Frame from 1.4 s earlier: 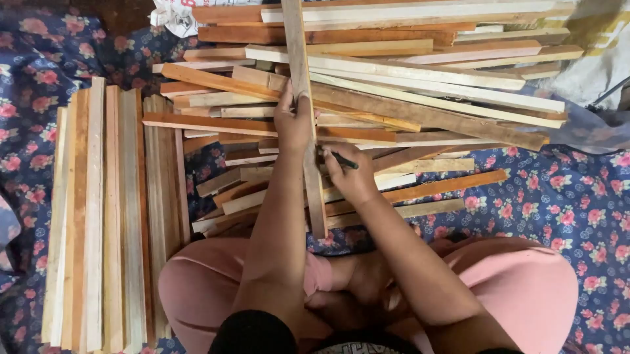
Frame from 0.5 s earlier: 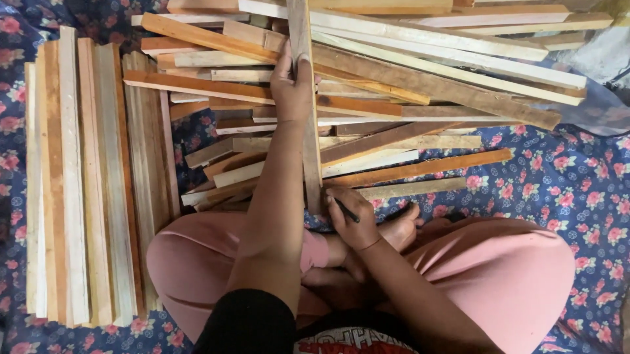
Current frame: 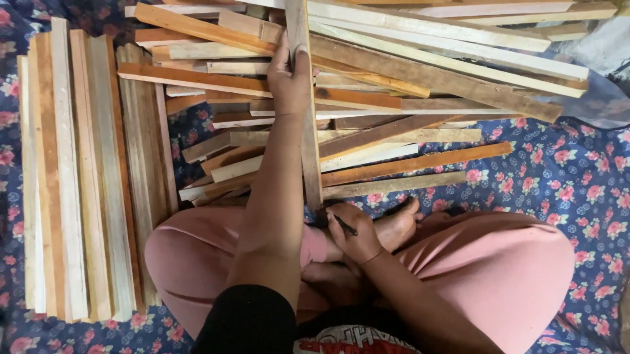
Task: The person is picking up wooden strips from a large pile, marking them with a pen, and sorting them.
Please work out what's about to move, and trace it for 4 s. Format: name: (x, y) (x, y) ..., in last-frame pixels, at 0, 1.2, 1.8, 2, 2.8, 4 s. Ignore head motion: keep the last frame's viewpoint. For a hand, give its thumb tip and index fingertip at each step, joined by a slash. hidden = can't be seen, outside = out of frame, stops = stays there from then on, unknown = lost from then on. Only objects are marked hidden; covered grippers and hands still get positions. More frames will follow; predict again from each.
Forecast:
dark pen: (345, 225) (345, 112) (107, 120) (104, 134) (335, 122) (443, 127)
thin gray-brown wooden strip: (303, 74) (257, 46) (244, 83) (244, 83) (283, 45) (427, 113)
golden-tan wooden strip: (313, 84) (308, 103) (87, 191) (89, 187) hidden hidden
left hand: (301, 53)/(287, 29) (323, 176)/(310, 151) (107, 326)/(97, 316) (84, 306)/(80, 299) (233, 112)/(210, 77) (330, 112)/(309, 75)
right hand: (331, 220)/(328, 209) (313, 121)/(319, 131) (96, 151)/(115, 148) (97, 160)/(118, 123) (320, 134)/(340, 124) (414, 140)/(427, 136)

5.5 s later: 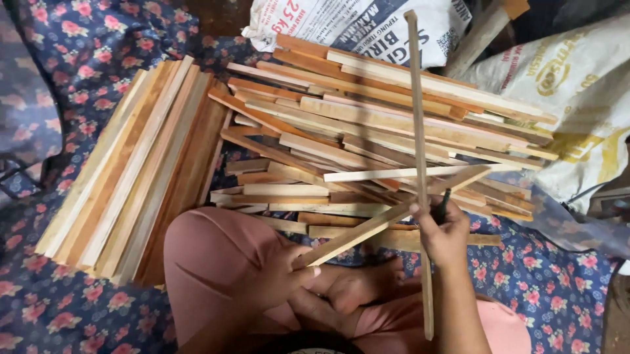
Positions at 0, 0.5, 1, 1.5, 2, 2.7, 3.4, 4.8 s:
dark pen: (443, 205) (425, 196) (381, 190) (383, 186) (385, 186) (370, 166) (374, 244) (379, 235)
thin gray-brown wooden strip: (421, 172) (412, 170) (383, 163) (380, 153) (379, 160) (377, 148) (373, 150) (354, 138)
pale yellow wooden strip: (394, 214) (368, 159) (371, 162) (369, 162) (367, 169) (381, 152) (372, 159) (357, 145)
dark orange wooden strip: (290, 133) (290, 133) (292, 128) (305, 148) (360, 173) stops
left hand: (313, 273)/(315, 254) (339, 236)/(353, 244) (238, 107)/(219, 106) (255, 122)/(227, 113) (332, 149)/(328, 139) (393, 119)/(377, 105) (381, 121)/(365, 103) (362, 121)/(348, 103)
right hand: (416, 209)/(418, 203) (401, 197)/(405, 200) (368, 189)/(381, 194) (364, 183)/(375, 188) (364, 183)/(372, 187) (360, 168)/(377, 164) (368, 243)/(356, 255) (385, 240)/(382, 227)

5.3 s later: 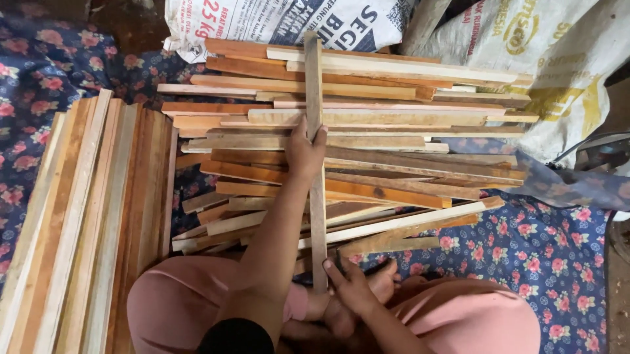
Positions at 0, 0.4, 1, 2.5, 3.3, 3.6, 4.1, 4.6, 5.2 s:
dark pen: (340, 263) (345, 260) (342, 264) (343, 260) (343, 256) (368, 211) (352, 63) (341, 44) (347, 85)
left hand: (323, 130)/(306, 116) (312, 127)/(305, 116) stops
right hand: (328, 264)/(323, 266) (335, 262)/(334, 278) (330, 267)/(323, 267) (332, 263)/(320, 259) (333, 261)/(323, 263) (350, 208)/(348, 221) (335, 56)/(335, 49) (322, 39)/(321, 38) (328, 83)/(323, 83)

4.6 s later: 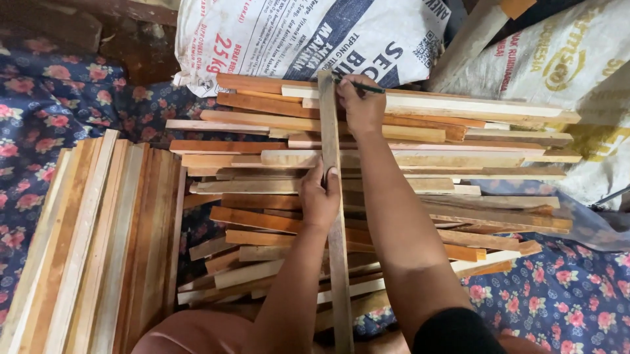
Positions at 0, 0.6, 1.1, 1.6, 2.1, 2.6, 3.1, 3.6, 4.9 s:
dark pen: (364, 87) (372, 131) (377, 196) (382, 265) (384, 301) (387, 340) outside outside (418, 332)
thin gray-brown wooden strip: (335, 206) (335, 208) (337, 211) (336, 211) (337, 214) (338, 219) (339, 213) (339, 210) (327, 209)
pale yellow wooden strip: (343, 206) (343, 208) (344, 211) (344, 210) (343, 213) (344, 217) (344, 212) (344, 209) (358, 229)
left hand: (335, 174)/(324, 159) (337, 172)/(324, 158) (341, 177)/(328, 163) (343, 177)/(330, 163) (350, 179)/(330, 165) (344, 182)/(336, 170) (344, 177)/(331, 164) (343, 177)/(332, 162) (342, 185)/(315, 168)
right hand: (344, 82)/(342, 80) (351, 128)/(346, 129) (356, 191)/(355, 190) (358, 255)/(357, 254) (361, 294)/(360, 294) (369, 333)/(367, 321) outside/(370, 341) outside (390, 326)/(388, 333)

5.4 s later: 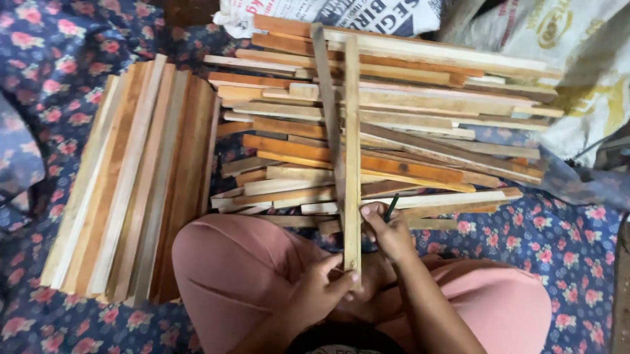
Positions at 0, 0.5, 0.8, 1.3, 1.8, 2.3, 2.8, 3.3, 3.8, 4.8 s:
dark pen: (391, 207) (221, 116) (137, 115) (114, 140) (217, 153) (358, 211) (449, 256) (458, 263) (457, 264) (387, 227)
thin gray-brown wooden strip: (332, 123) (332, 123) (332, 123) (332, 123) (332, 123) (334, 126) (432, 164) (466, 135) (457, 140) (384, 141)
pale yellow wooden strip: (352, 157) (210, 174) (146, 172) (128, 169) (111, 169) (103, 167) stops
white wooden strip: (406, 202) (406, 202) (406, 202) (406, 202) (406, 202) (406, 202) (419, 204) (371, 237) (359, 144) (381, 141)
left hand: (354, 277)/(358, 265) (178, 327)/(153, 304) (88, 307)/(65, 298) (85, 274)/(61, 268) (87, 265)/(51, 263) (269, 201)/(259, 182) (338, 225)/(340, 212) (291, 288)/(290, 268) (290, 258)/(290, 232) (374, 202)/(376, 198)
right hand: (364, 210)/(361, 216) (199, 129)/(208, 136) (126, 137)/(137, 128) (122, 142)/(114, 127) (207, 157)/(205, 138) (348, 216)/(362, 207) (431, 255)/(431, 244) (436, 255)/(445, 243) (435, 255)/(446, 245) (377, 224)/(394, 213)

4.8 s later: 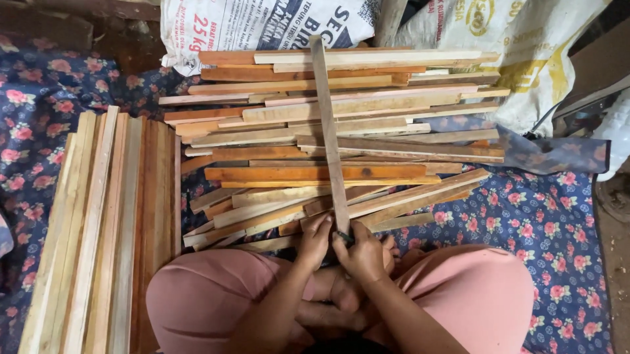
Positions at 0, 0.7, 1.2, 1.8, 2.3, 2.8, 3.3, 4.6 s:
dark pen: (344, 237) (334, 237) (349, 240) (359, 261) (332, 251) (329, 253) (324, 255) (303, 262)
thin gray-brown wooden strip: (332, 152) (327, 146) (319, 143) (325, 161) (295, 158) (289, 159) (280, 164) (274, 176)
white wooden strip: (332, 152) (332, 142) (327, 135) (331, 152) (300, 154) (293, 155) (285, 159) (279, 172)
left hand: (331, 214)/(335, 209) (337, 215)/(337, 211) (343, 220)/(337, 204) (322, 156)/(326, 146) (276, 102)/(273, 92) (270, 109)/(268, 105) (262, 112)/(260, 111) (268, 111)/(252, 101)
right hand: (333, 236)/(348, 222) (329, 238)/(343, 224) (340, 246)/(349, 235) (349, 266)/(342, 270) (329, 257)/(322, 250) (324, 258)/(320, 245) (318, 258)/(318, 259) (293, 275)/(296, 274)

